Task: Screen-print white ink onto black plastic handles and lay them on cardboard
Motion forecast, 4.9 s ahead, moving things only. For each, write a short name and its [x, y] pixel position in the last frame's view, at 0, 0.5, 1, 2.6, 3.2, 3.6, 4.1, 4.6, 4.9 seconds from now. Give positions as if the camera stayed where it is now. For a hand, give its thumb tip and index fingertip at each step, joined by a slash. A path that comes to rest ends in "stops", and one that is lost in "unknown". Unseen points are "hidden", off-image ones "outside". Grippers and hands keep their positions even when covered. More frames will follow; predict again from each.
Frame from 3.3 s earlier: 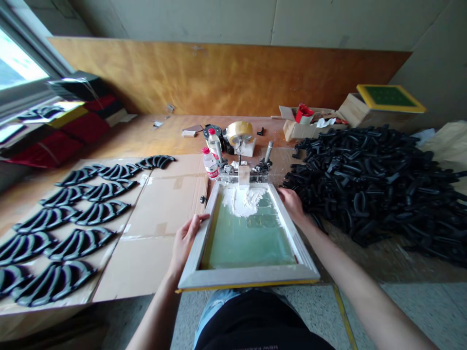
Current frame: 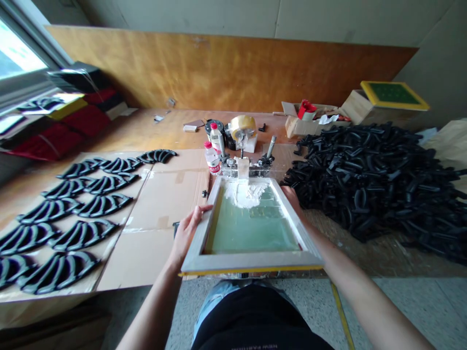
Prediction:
screen-printing frame with green mesh: [248, 222] [248, 225] [248, 225] [237, 187] [247, 180] [248, 226] [247, 224] [247, 225] [249, 217]
small wooden squeegee: [243, 169] [243, 192] [247, 207] [248, 160] [248, 160] [248, 160] [249, 206] [242, 189] [248, 165]
black plastic handle: hidden hidden hidden [306, 202] [246, 205] hidden hidden hidden hidden
left hand: [201, 208]/[212, 208] [216, 227]/[212, 218] [217, 226]/[212, 218] unknown
right hand: [275, 193]/[272, 189] [247, 197]/[245, 197] [249, 211]/[247, 213] [303, 190]/[303, 187] [244, 215]/[243, 202] [273, 182]/[273, 173] [251, 212]/[249, 213] [245, 198]/[242, 191] [268, 164]/[268, 152]

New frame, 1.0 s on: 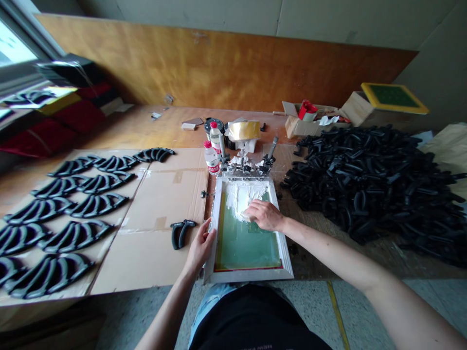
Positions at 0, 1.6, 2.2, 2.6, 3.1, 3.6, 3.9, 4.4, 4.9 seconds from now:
screen-printing frame with green mesh: [247, 227] [236, 188] [247, 182] [247, 228] [246, 226] [247, 228] [249, 221] [240, 186] [240, 186]
small wooden squeegee: [248, 211] [249, 161] [249, 161] [249, 161] [249, 209] [243, 192] [250, 168] stops
black plastic handle: hidden [307, 205] [246, 207] hidden hidden hidden hidden [243, 205] [150, 250]
right hand: [249, 214]/[247, 215] [304, 192]/[304, 189] [244, 217]/[243, 203] [273, 183]/[274, 174] [251, 214]/[249, 215] [246, 200]/[242, 193] [269, 165]/[269, 154] [244, 220]/[245, 217] [300, 195]/[302, 192]

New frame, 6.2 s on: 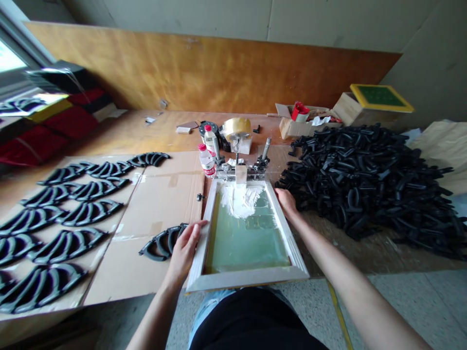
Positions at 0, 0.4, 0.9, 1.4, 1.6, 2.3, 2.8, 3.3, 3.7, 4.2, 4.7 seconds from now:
screen-printing frame with green mesh: [244, 229] [244, 227] [244, 228] [250, 207] [252, 180] [278, 174] stops
small wooden squeegee: [241, 175] [240, 190] [244, 211] [244, 164] stops
black plastic handle: [180, 231] [180, 231] [180, 231] [180, 231] [180, 231] [180, 231] [164, 241] [157, 238] [159, 238] [153, 223] [147, 171]
black plastic handle: [171, 240] [171, 240] [171, 240] [171, 240] [171, 240] [171, 240] [155, 247] [148, 243] [149, 241] [142, 226] [137, 169]
black plastic handle: [161, 244] [161, 244] [161, 244] [161, 244] [161, 244] [161, 244] [144, 254] [135, 250] [136, 248] [130, 230] [128, 170]
black plastic handle: [150, 253] [150, 253] [150, 253] [150, 253] [150, 253] [136, 262] [119, 266] [107, 261] [112, 258] [110, 236] [116, 172]
black plastic handle: hidden hidden hidden hidden [247, 208] [181, 234] [175, 234] [167, 231] [170, 231] [164, 221] [156, 171]
left hand: [200, 226]/[205, 222] [211, 233]/[207, 224] [211, 232]/[207, 223] [187, 200]/[202, 197] [184, 178]/[197, 176] [154, 260]/[166, 266] [145, 265]/[147, 273] [148, 262]/[148, 255] [165, 252]/[160, 242] [153, 239]/[155, 231] [152, 179]/[146, 176]
right hand: [271, 193]/[270, 190] [240, 195]/[239, 194] [248, 212]/[242, 214] [267, 165]/[266, 161] [267, 189]/[267, 187] [178, 253]/[178, 248] [166, 246]/[173, 241] [159, 251]/[158, 247] [165, 242]/[164, 239] [157, 235]/[152, 232] [163, 238]/[157, 232]

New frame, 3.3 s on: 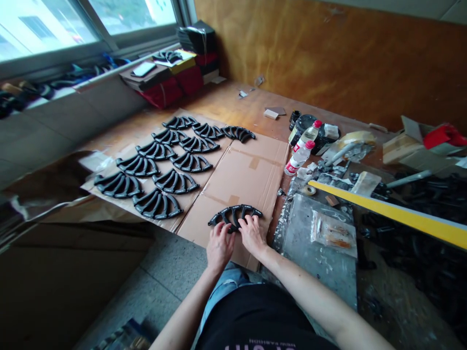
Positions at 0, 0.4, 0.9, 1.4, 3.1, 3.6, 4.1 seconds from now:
screen-printing frame with green mesh: [383, 209] [383, 209] [383, 209] [383, 209] [383, 209] [383, 209] [339, 203]
black plastic handle: [240, 214] [239, 213] [238, 199] [239, 146] [243, 148] stops
black plastic handle: [233, 215] [233, 213] [231, 197] [233, 141] [238, 147] stops
black plastic handle: [226, 217] [225, 215] [224, 196] [227, 139] [233, 146] stops
black plastic handle: [217, 220] [216, 218] [216, 197] [221, 138] [227, 145] stops
black plastic handle: [250, 213] [250, 213] [247, 201] [246, 149] stops
black plastic handle: hidden hidden hidden hidden [380, 231] [395, 259] [333, 232]
left hand: [233, 233]/[230, 225] [244, 230]/[240, 218] [235, 213]/[236, 205] [241, 154]/[236, 149] unknown
right hand: [242, 228]/[239, 223] [247, 221]/[243, 217] [242, 212]/[237, 206] [239, 214]/[234, 205] [392, 231]/[382, 220] [401, 254]/[397, 241] [337, 240]/[331, 231]

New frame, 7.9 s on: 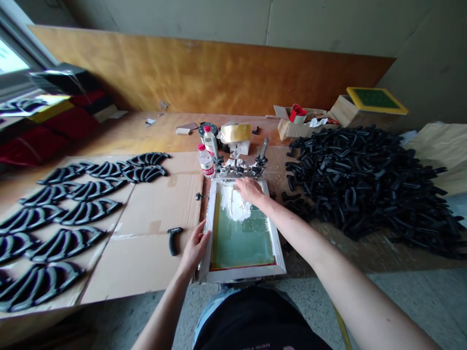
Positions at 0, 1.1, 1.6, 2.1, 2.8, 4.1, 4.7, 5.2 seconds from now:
screen-printing frame with green mesh: [242, 226] [246, 187] [232, 179] [232, 179] [243, 228] [243, 218] [230, 179] [230, 179]
small wooden squeegee: [239, 185] [244, 164] stops
black plastic handle: hidden [243, 207] [208, 227] [189, 233] [162, 242] stops
black plastic handle: hidden hidden hidden [279, 197] hidden hidden [220, 224] [154, 249]
left hand: [211, 231]/[206, 222] [182, 183]/[196, 181] [211, 230]/[217, 235] unknown
right hand: [240, 190]/[236, 188] [269, 180]/[268, 176] [244, 227]/[239, 226] [277, 204]/[275, 199] [269, 185]/[266, 181] [257, 165]/[256, 157] [233, 231]/[232, 229] [292, 211]/[288, 209]

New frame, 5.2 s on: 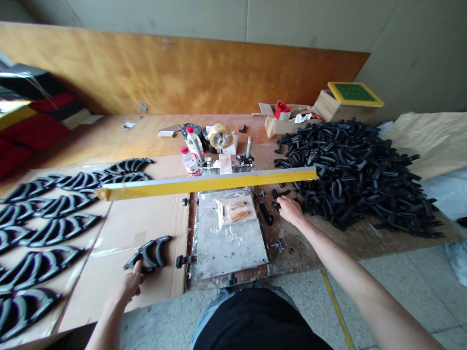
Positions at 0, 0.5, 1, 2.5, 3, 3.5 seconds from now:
screen-printing frame with green mesh: [217, 182] [223, 178] [232, 229] [218, 181] stops
small wooden squeegee: [225, 163] [225, 163] [226, 180] [227, 162] stops
black plastic handle: [279, 205] [228, 210] hidden [231, 210] [190, 235] [134, 270]
black plastic handle: hidden hidden hidden hidden [275, 196] [260, 198]
left hand: [145, 257]/[145, 268] [161, 180]/[184, 184] [199, 232]/[191, 223] [193, 204]/[202, 202] unknown
right hand: [282, 208]/[277, 206] [234, 216]/[230, 213] [229, 186]/[226, 176] [240, 212]/[238, 206] [275, 203]/[269, 201] [258, 203]/[258, 197]

